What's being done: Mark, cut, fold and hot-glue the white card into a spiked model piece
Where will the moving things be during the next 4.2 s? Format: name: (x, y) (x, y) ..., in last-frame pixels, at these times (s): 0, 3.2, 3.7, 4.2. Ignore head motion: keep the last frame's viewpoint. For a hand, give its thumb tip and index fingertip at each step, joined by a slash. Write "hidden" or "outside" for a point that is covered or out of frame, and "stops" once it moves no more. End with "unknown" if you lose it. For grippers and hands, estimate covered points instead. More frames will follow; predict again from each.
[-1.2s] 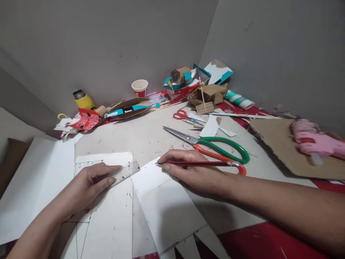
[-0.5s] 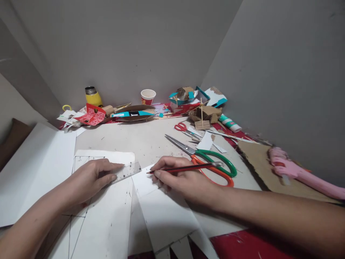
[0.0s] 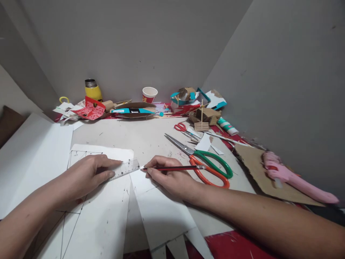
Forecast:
clear plastic ruler: (112, 175) (130, 178) (135, 180) (139, 182)
left hand: (112, 171)/(121, 164) (135, 174)/(133, 168) unknown

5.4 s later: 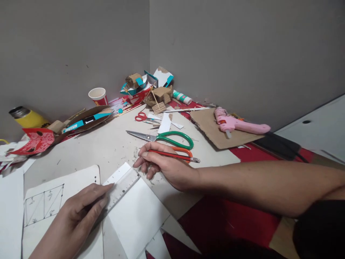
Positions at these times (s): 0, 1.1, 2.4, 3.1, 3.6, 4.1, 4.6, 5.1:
red and black pencil: (171, 155) (175, 158) (168, 158) (164, 185) (164, 187) stops
right hand: (140, 154)/(141, 155) (140, 152)/(133, 155) (140, 160)/(134, 161) (139, 193)/(131, 199) stops

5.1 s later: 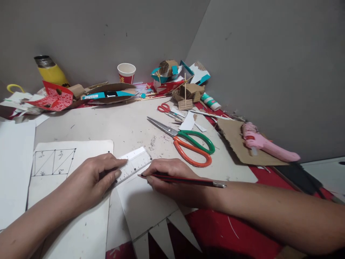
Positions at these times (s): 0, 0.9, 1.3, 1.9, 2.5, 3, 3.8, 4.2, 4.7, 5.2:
red and black pencil: (182, 180) (182, 179) (204, 161) (201, 149) (200, 146) (196, 156) (188, 167) (188, 167) (186, 170) (186, 170)
right hand: (150, 178)/(143, 181) (151, 178)/(142, 180) (162, 152)/(156, 148) (166, 149)/(160, 143) (165, 150)/(164, 149) (165, 165)/(166, 166) (158, 171)/(156, 174) (157, 172)/(154, 173) stops

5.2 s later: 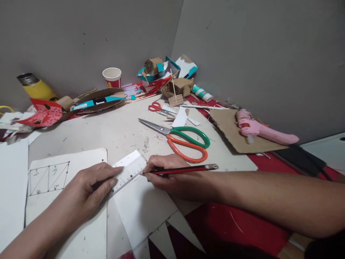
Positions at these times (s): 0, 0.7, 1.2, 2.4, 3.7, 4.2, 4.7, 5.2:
clear plastic ruler: (117, 183) (117, 182) (117, 183) (116, 183) (84, 210) (82, 212) stops
red and black pencil: (180, 170) (180, 172) (180, 172) (191, 163) (189, 168) stops
left hand: (115, 180)/(126, 171) (115, 180)/(126, 172) (115, 180)/(127, 172) (115, 180)/(126, 172) (95, 194)/(99, 197) (92, 195)/(105, 185) (90, 197)/(105, 183) (90, 197)/(105, 184)
right hand: (149, 175)/(147, 179) (150, 177)/(148, 180) (151, 176)/(147, 180) (153, 168)/(151, 172) (152, 175)/(150, 177) stops

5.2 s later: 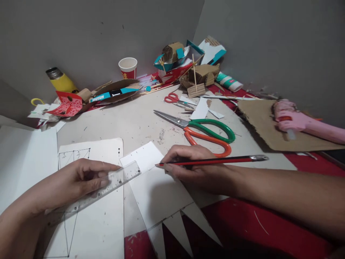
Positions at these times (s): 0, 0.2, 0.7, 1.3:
red and black pencil: (210, 161) (210, 161) (220, 176) (186, 173)
right hand: (168, 166)/(165, 169) (168, 166)/(165, 169) (168, 182)/(161, 186) (152, 176)/(149, 180)

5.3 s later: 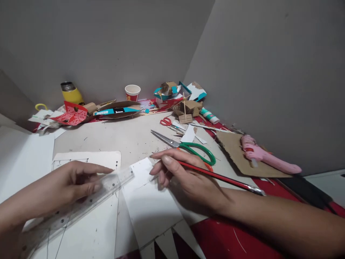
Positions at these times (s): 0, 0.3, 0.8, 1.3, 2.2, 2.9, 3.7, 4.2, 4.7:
clear plastic ruler: hidden (123, 202) (140, 200) (138, 193) (143, 195) (148, 193) (173, 175) (176, 189) (169, 190)
red and black pencil: (213, 174) (194, 164) (197, 152) (194, 151) (190, 153) (188, 153) (214, 141) (206, 146) (202, 145)
right hand: (162, 157)/(150, 159) (157, 153)/(153, 150) (160, 148)/(159, 152) (164, 141)/(161, 142) (163, 141)/(162, 144) (161, 144)/(159, 145) (178, 127)/(176, 127) (169, 136)/(170, 136) (167, 134)/(168, 137)

